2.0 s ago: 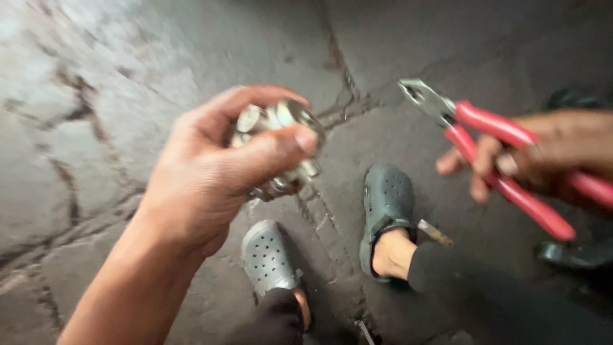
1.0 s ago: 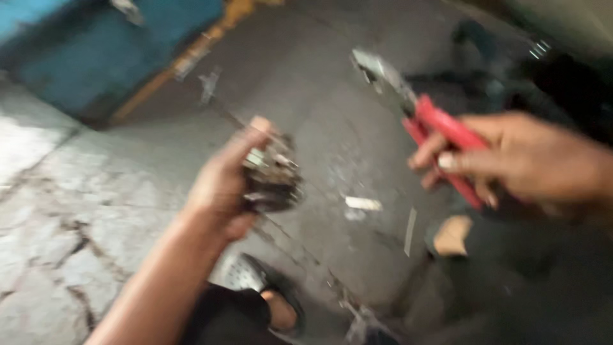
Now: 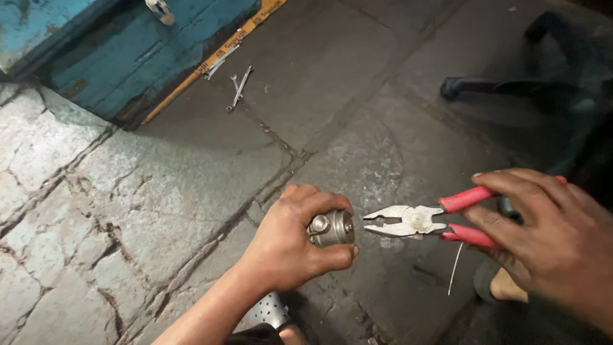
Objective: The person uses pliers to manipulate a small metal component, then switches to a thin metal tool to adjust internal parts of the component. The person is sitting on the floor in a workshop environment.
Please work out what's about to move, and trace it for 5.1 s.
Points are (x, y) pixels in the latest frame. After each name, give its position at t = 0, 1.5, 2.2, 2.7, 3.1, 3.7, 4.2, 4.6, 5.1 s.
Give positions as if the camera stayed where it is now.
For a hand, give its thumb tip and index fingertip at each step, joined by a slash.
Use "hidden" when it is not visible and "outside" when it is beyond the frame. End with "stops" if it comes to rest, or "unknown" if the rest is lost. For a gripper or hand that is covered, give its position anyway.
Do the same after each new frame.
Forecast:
red-handled pliers: (443, 220) (416, 201) (415, 195) (417, 192) (414, 188) (418, 189) (416, 202) (413, 190) (417, 200)
small cylindrical metal component: (329, 228) (312, 205) (317, 206) stops
left hand: (347, 253)/(348, 215) (326, 227)/(326, 187) (333, 228)/(336, 186) stops
right hand: (473, 257)/(469, 212) (446, 230)/(436, 194) (448, 219)/(434, 188) (460, 216)/(444, 184) (461, 205)/(445, 178) (461, 213)/(448, 181) (451, 236)/(438, 207) (462, 211)/(443, 183) (446, 231)/(432, 199)

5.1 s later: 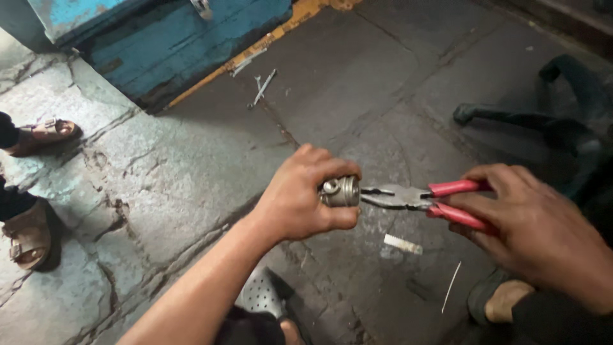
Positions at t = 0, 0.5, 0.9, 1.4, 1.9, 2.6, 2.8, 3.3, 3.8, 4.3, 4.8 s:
right hand: (457, 230)/(445, 199) (474, 215)/(456, 184) (471, 221)/(462, 193) (458, 232)/(446, 202) (484, 217)/(462, 182) (475, 215)/(463, 183) (459, 222)/(448, 191) (473, 220)/(458, 187) (464, 227)/(448, 195) (458, 234)/(445, 204) (475, 217)/(464, 188)

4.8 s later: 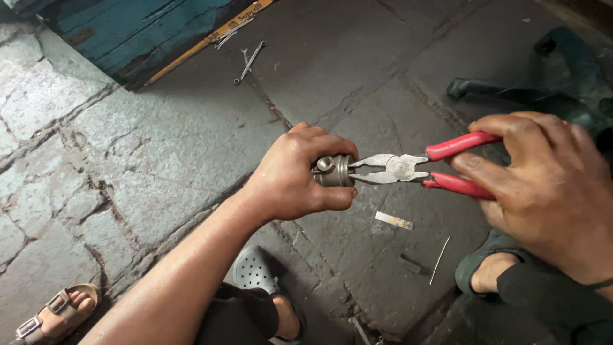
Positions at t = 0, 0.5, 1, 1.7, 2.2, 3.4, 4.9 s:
red-handled pliers: (427, 167) (433, 165) (422, 180) (428, 165) (423, 167) (429, 166) (431, 166)
right hand: (476, 194)/(467, 164) (471, 196)/(459, 168) (448, 216)/(437, 186) (492, 190)/(465, 163) (466, 199)/(450, 168) (489, 192)/(467, 159) (492, 187)/(471, 160)

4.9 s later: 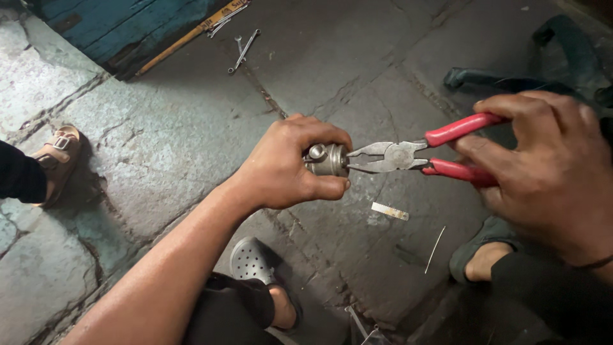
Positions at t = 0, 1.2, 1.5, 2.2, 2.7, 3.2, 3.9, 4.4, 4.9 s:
red-handled pliers: (426, 153) (424, 152) (422, 155) (408, 151) (410, 152) (404, 213) (428, 167) (423, 181) (427, 166)
small cylindrical metal component: (326, 159) (326, 158) (327, 159) (335, 158) (340, 161) (336, 171) (338, 165) stops
left hand: (337, 185)/(344, 150) (337, 183)/(344, 150) (340, 185)/(347, 147) (346, 185)/(345, 153) (358, 184)/(350, 158) (349, 189)/(352, 155) (358, 190)/(356, 154) (356, 186)/(355, 152) (358, 183)/(353, 150)
right hand: (486, 174)/(466, 147) (489, 165)/(470, 146) (496, 175)/(466, 148) (425, 133)/(425, 124) (419, 147)/(425, 121) (420, 236)/(409, 239) (463, 192)/(442, 138) (446, 204)/(438, 174) (453, 198)/(446, 140)

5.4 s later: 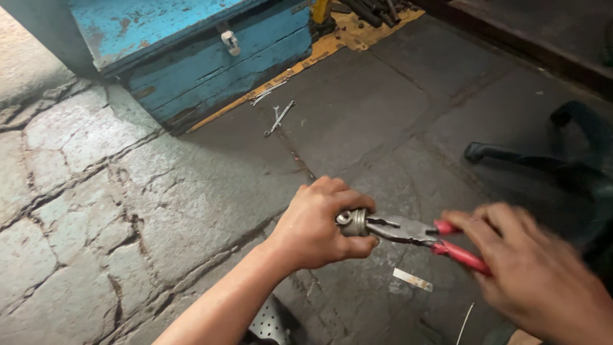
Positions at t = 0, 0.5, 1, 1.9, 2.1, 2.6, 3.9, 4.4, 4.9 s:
red-handled pliers: (436, 237) (438, 231) (434, 237) (430, 238) (428, 247) (435, 222) (424, 247) (428, 225) (429, 240)
right hand: (460, 265)/(449, 220) (469, 262)/(453, 207) (464, 263)/(449, 223) (463, 267)/(451, 225) (443, 275)/(436, 244) (475, 239)/(451, 189) (441, 274)/(437, 245) (469, 248)/(451, 197) (460, 273)/(445, 225)

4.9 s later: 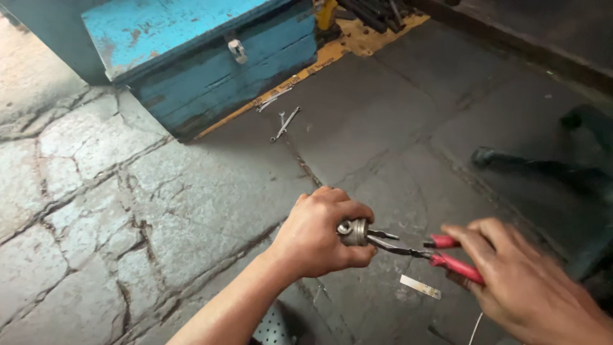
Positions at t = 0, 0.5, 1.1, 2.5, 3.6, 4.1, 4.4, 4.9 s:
red-handled pliers: (432, 250) (431, 256) (425, 243) (433, 232) (433, 238) (439, 233) (435, 243) (440, 254)
small cylindrical metal component: (352, 232) (358, 236) (353, 226) (350, 228) (359, 230) (356, 226) (358, 234) (368, 241)
right hand: (464, 285)/(448, 235) (451, 284)/(441, 249) (453, 269)/(436, 221) (472, 235)/(459, 203) (465, 259)/(447, 224) (479, 230)/(457, 208) (466, 244)/(452, 218) (479, 279)/(441, 240)

